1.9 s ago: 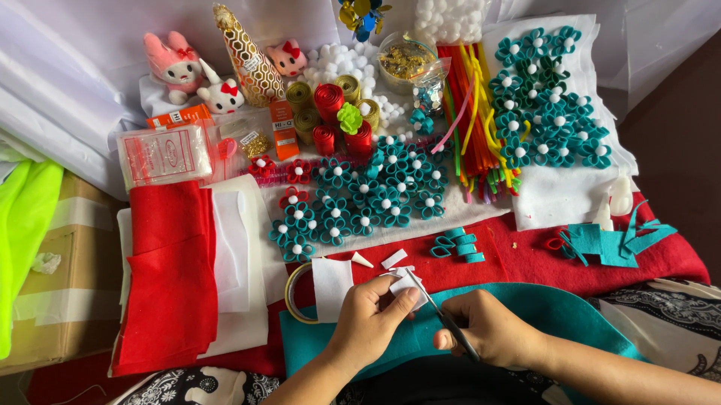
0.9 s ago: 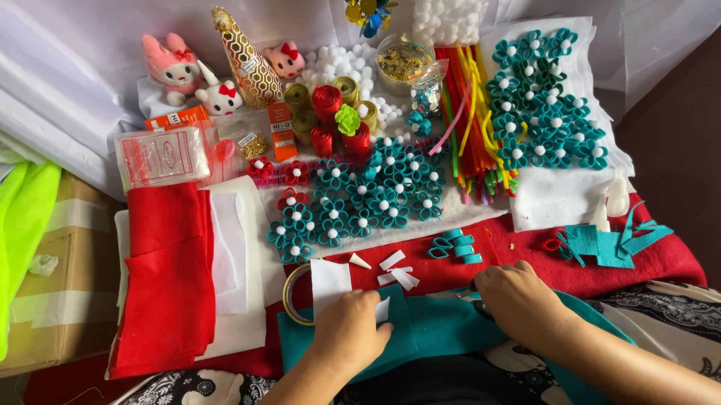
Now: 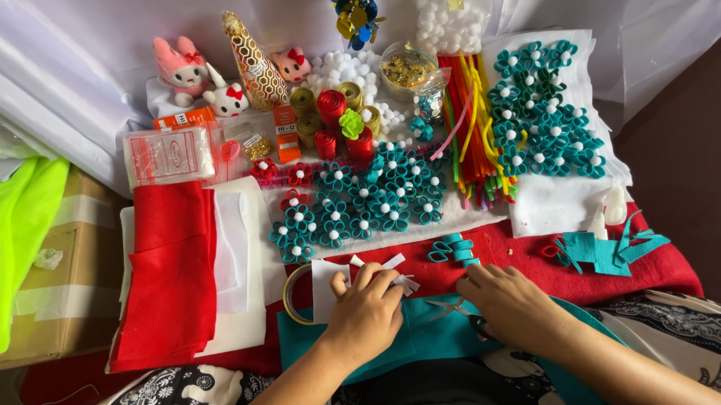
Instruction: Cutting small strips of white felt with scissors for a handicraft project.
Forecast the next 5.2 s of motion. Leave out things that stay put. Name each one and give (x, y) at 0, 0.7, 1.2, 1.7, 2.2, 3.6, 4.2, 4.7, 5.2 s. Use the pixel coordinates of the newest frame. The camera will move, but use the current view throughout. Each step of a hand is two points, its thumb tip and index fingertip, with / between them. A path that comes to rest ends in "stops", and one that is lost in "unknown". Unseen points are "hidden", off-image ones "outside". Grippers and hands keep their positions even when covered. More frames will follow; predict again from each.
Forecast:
white felt strip: hidden (419, 287) (419, 283) (421, 298) (422, 303) hidden (438, 270) (417, 318) hidden
left hand: (395, 305)/(399, 296) (406, 292)/(410, 286) (408, 289)/(415, 278) (420, 296)/(425, 297) (420, 306)/(425, 305) (412, 323)/(404, 326) (405, 318)/(402, 319) (416, 319)/(410, 316) (422, 348)/(412, 348)
right hand: (492, 310)/(464, 293) (424, 300)/(434, 302) (431, 292)/(427, 303) (428, 316)/(425, 309) (426, 310)/(430, 302) (424, 320)/(424, 314) (442, 273)/(444, 267) (424, 324)/(424, 321) (429, 345)/(431, 341)

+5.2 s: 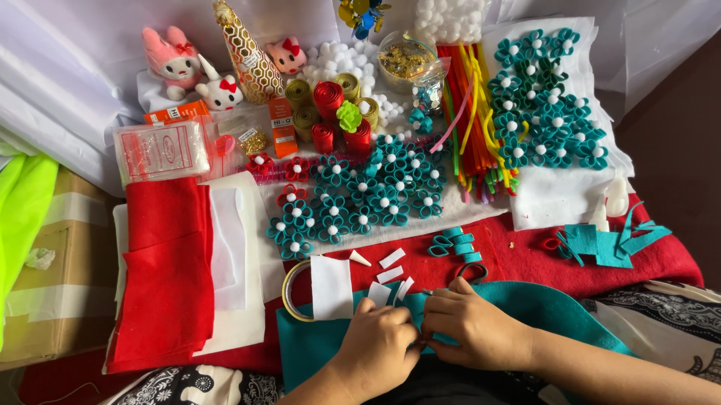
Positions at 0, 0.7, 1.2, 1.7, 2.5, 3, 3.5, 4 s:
white felt strip: hidden hidden hidden (428, 310) (422, 311) (421, 318) (421, 323) (421, 303)
left hand: (422, 344)/(411, 344) (420, 346)/(415, 342) (423, 353)/(423, 349) (411, 358)/(404, 363) (421, 325)/(412, 307) (420, 319)/(417, 313) (421, 324)/(416, 320) (405, 308)/(401, 309)
right hand: (428, 341)/(430, 337) (432, 340)/(433, 336) (433, 346)/(437, 343) (433, 310)/(436, 309) (429, 312)/(429, 311) (427, 323)/(424, 315) (427, 324)/(425, 320) (424, 306)/(426, 304)

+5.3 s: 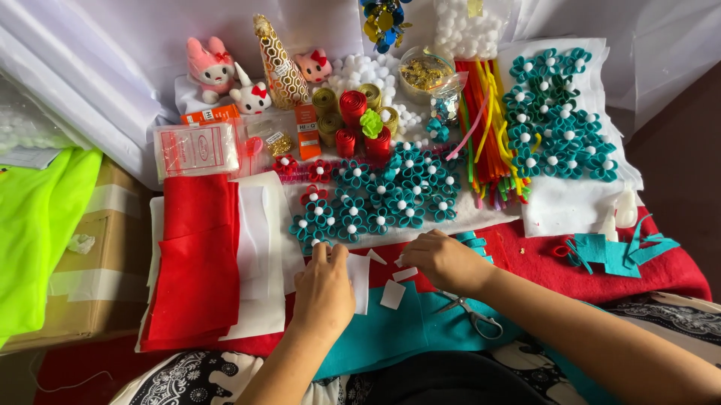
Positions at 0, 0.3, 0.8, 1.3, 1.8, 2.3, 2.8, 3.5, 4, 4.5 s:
black-handled scissors: (463, 304) (463, 304) (463, 304) (463, 304) (463, 304) (463, 304) (463, 304) (463, 304) (477, 284) (470, 275)
large white felt rectangle: (355, 282) (355, 282) (357, 265) (347, 254) (347, 254) (356, 262) (389, 288) (391, 265) (388, 262) (384, 259)
left hand: (343, 282)/(345, 255) (334, 281)/(344, 257) (342, 272)/(356, 273) (340, 268)/(351, 257) (339, 268)/(349, 258) (345, 280)/(361, 262) (377, 291)/(390, 280) (390, 291)/(390, 254) (381, 279)/(391, 255) (396, 282)/(385, 254)
right hand: (411, 264)/(401, 263) (402, 270)/(402, 262) (403, 278)/(403, 279) (401, 282)/(398, 281) (391, 305)/(396, 305) (622, 257)/(635, 256) (623, 263)/(614, 254) (489, 322)/(477, 276) (508, 313)/(488, 284) (465, 349)/(467, 337)

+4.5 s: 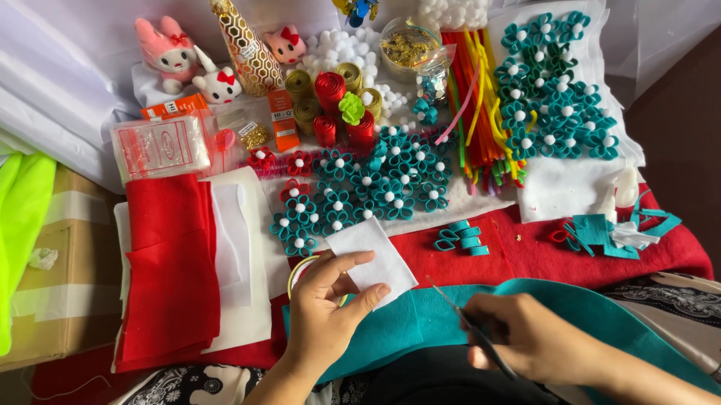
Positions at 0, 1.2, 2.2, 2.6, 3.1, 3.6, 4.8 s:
black-handled scissors: (469, 321) (493, 322) (479, 318) (476, 319) (470, 319) stops
large white felt rectangle: (373, 262) (419, 323) (424, 327) stops
left hand: (386, 287)/(373, 258) (419, 362)/(433, 301) (420, 371)/(439, 304) (419, 375)/(442, 301) stops
right hand: (464, 356)/(465, 338) (487, 360)/(504, 352) (487, 357)/(510, 337) (489, 361)/(509, 344) stops

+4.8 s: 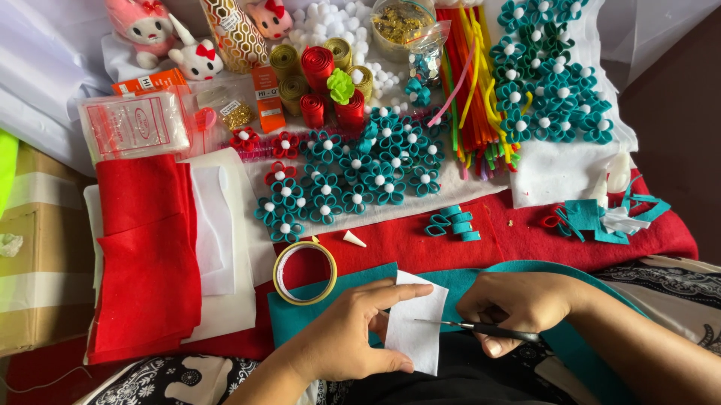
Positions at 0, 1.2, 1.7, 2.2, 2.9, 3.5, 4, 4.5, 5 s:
left hand: (410, 368)/(432, 290) (411, 367)/(431, 285) (410, 368)/(431, 284) (409, 370)/(430, 283) (410, 369)/(427, 280) (414, 376)/(433, 284) (415, 375)/(432, 283) (417, 375)/(436, 284) (420, 379)/(438, 287)

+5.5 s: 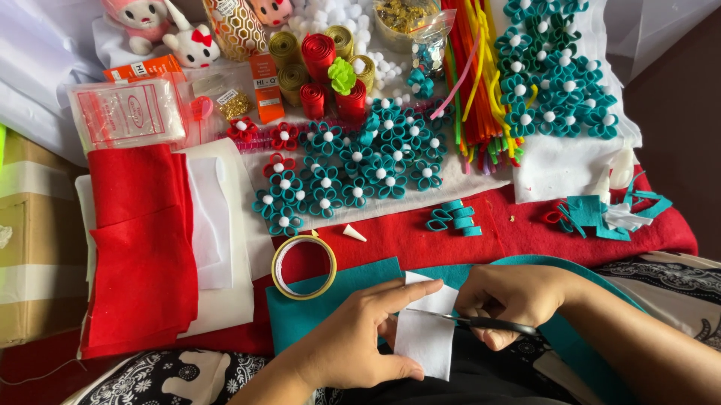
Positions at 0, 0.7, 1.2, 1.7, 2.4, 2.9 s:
black-handled scissors: (463, 321) (462, 321) (460, 320) (461, 320) (477, 297) (432, 301)
large white felt rectangle: (426, 325) (429, 330) (427, 329) (427, 328) (383, 275) (393, 267)
left hand: (421, 375)/(440, 284) (424, 380)/(445, 289) (424, 378)/(444, 287) (423, 378)/(442, 285) (394, 303)/(384, 249) (407, 290)/(394, 270)
right hand: (476, 352)/(492, 338) (473, 352)/(494, 337) (476, 352)/(493, 329) (481, 348)/(496, 324) (472, 319)/(509, 304) (440, 320)/(427, 329)

